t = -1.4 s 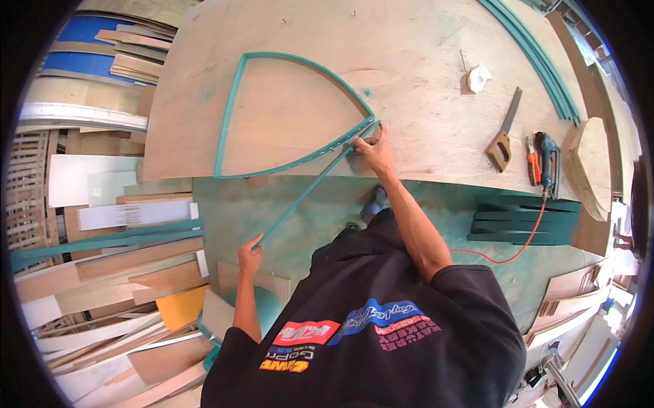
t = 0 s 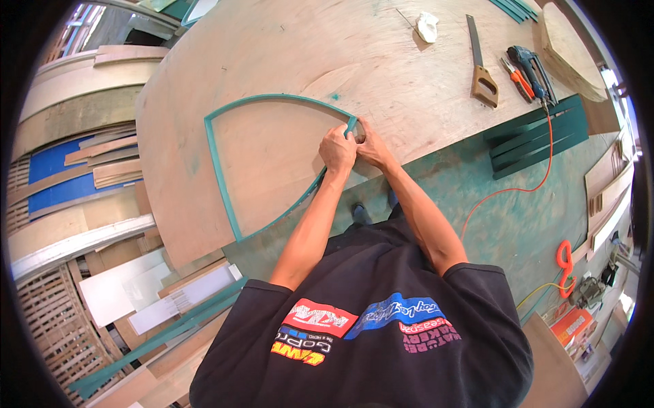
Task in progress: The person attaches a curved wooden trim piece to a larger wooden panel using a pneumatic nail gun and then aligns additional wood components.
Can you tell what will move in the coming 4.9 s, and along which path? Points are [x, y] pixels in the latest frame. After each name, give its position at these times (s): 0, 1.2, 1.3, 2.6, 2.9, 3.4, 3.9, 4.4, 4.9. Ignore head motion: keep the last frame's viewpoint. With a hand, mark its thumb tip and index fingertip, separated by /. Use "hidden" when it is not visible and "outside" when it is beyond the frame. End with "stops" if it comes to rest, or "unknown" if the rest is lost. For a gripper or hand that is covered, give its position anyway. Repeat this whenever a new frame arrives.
right hand: [346, 145]/[357, 118] [342, 137]/[349, 116] [342, 136]/[349, 116] [342, 138]/[352, 115] [333, 137]/[342, 115] [338, 129]/[341, 110] [336, 125]/[339, 109] [337, 122]/[341, 106] [340, 131]/[340, 108]

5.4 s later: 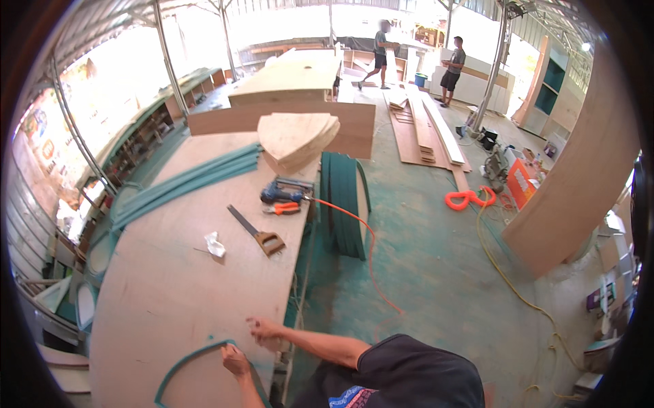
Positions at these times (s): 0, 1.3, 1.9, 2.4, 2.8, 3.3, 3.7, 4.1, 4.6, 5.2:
long teal trim strip: hidden hidden outside outside outside outside outside outside [257, 395] [250, 386]
blue pneumatic nail gun: [285, 191] [279, 181] [270, 350] [264, 354] stops
left hand: [231, 347]/[232, 348] [238, 355]/[240, 359] [236, 353]/[237, 355] [235, 352]/[237, 355] [235, 353]/[237, 355] [234, 352]/[235, 354] [234, 350]/[234, 351] [239, 369]/[229, 366] [254, 387]/[242, 382] [248, 378]/[238, 370]
right hand: [250, 331]/[244, 319] [289, 194]/[292, 187] [271, 344]/[271, 351] [262, 352]/[265, 358] stops

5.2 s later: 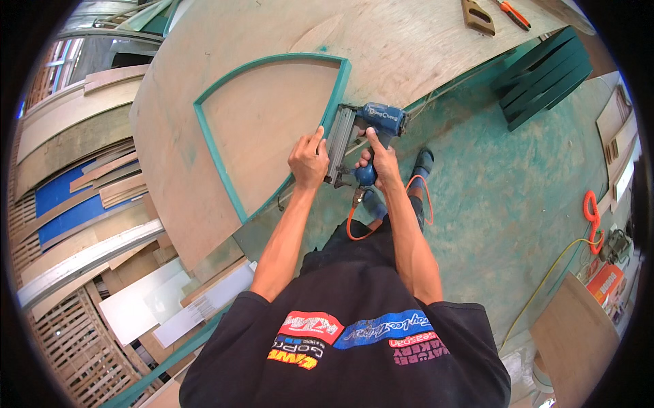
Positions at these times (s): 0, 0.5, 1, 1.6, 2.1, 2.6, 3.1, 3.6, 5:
long teal trim strip: [317, 153] [317, 152] [310, 182] [310, 191] [311, 189] [309, 187] [308, 184] [299, 194] [303, 178]
blue pneumatic nail gun: [366, 137] [367, 136] [368, 126] [368, 127] [368, 127] [368, 128] [389, 146] [370, 158] [359, 162]
left hand: [323, 142]/[320, 127] [323, 144]/[315, 126] [319, 124]/[317, 126] [327, 131]/[319, 128] [328, 131]/[319, 128] [326, 130]/[318, 126] [313, 176]/[296, 161] [306, 193]/[291, 178] [309, 178]/[307, 161]
right hand: [369, 129]/[361, 134] [378, 126]/[363, 133] [379, 118]/[362, 126] [374, 120]/[361, 129] [373, 121]/[360, 129] [373, 121]/[359, 128] [397, 141]/[380, 150] [379, 151]/[364, 163] [362, 157]/[357, 159]

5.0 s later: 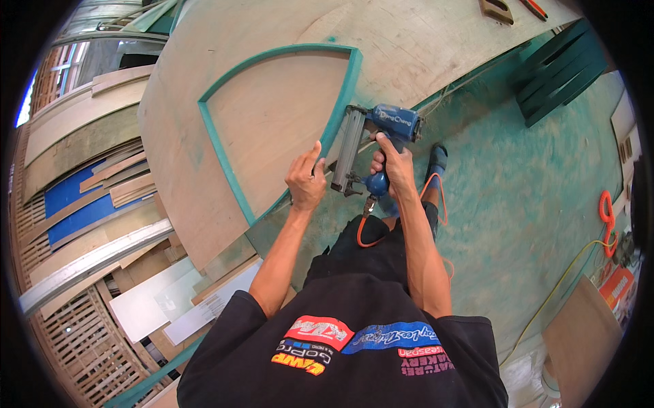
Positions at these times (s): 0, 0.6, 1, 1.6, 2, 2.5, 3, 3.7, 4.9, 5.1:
long teal trim strip: [315, 163] [318, 156] [317, 156] [319, 151] [314, 160] [311, 175] [313, 184] [361, 110] stops
blue pneumatic nail gun: [376, 141] [375, 142] [375, 142] [369, 150] [367, 156] [400, 174] [486, 237] [463, 260] [454, 240] [449, 242]
left hand: [321, 162]/[318, 142] [321, 162]/[320, 141] [319, 162]/[319, 141] [324, 152]/[316, 126] [314, 163]/[307, 142] [317, 173]/[300, 149] [318, 200]/[303, 181] [434, 270]/[439, 238] [392, 124]/[383, 126] [389, 124]/[382, 128]
right hand: [380, 134]/[374, 139] [378, 137]/[372, 142] [376, 138]/[371, 144] [371, 144]/[365, 150] [368, 150]/[363, 155] [406, 168]/[397, 165] [495, 231]/[487, 235] [473, 254]/[466, 254] [468, 239]/[464, 239] [464, 242]/[460, 241]

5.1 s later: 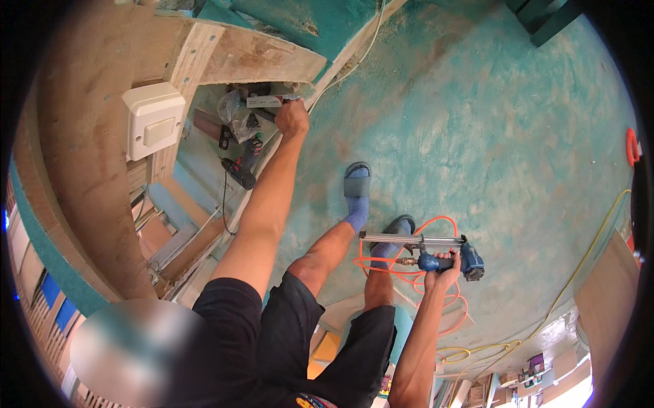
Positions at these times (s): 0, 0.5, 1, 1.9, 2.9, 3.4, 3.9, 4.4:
blue pneumatic nail gun: [437, 255] [440, 253] [462, 300] outside outside outside outside outside
silver strip of nails: [289, 99] [299, 102] [366, 162] outside outside outside outside [275, 9]
left hand: [302, 100]/[296, 109] [324, 109]/[322, 110] [352, 161]/[350, 162] outside outside outside outside [261, 2]/outside
right hand: [459, 252]/[454, 251] [464, 250]/[457, 247] [474, 304]/[471, 291] outside outside outside outside outside

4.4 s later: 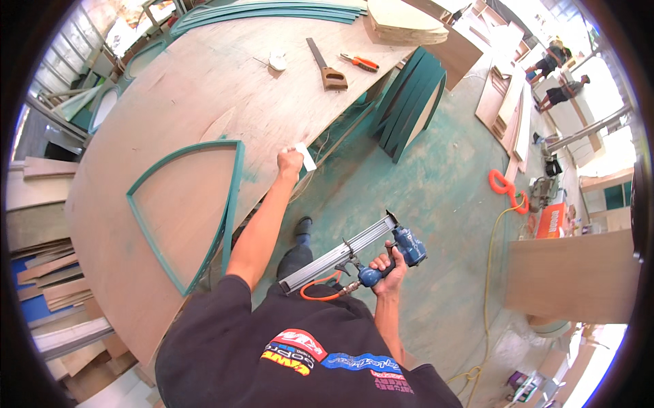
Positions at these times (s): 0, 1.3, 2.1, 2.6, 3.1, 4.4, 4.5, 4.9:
long teal trim strip: [230, 214] [230, 214] [230, 214] [230, 214] [230, 214] [214, 235] stops
blue pneumatic nail gun: [378, 253] [403, 212] [397, 222] [397, 214] [399, 210] [277, 216] [263, 221] [256, 219]
silver strip of nails: [306, 157] [305, 103] stops
left hand: [303, 154]/[302, 147] [410, 183]/[400, 181] [320, 185]/[321, 200] [343, 176]/[350, 190] [341, 158]/[352, 174] [215, 247]/[199, 231] [215, 246]/[202, 231] [219, 244]/[211, 228]
right hand: [398, 249]/[391, 243] [413, 213]/[405, 203] [417, 218]/[412, 214] [411, 214]/[404, 206] [414, 209]/[408, 201] [289, 203]/[277, 214] [273, 206]/[262, 217] [263, 206]/[255, 217]

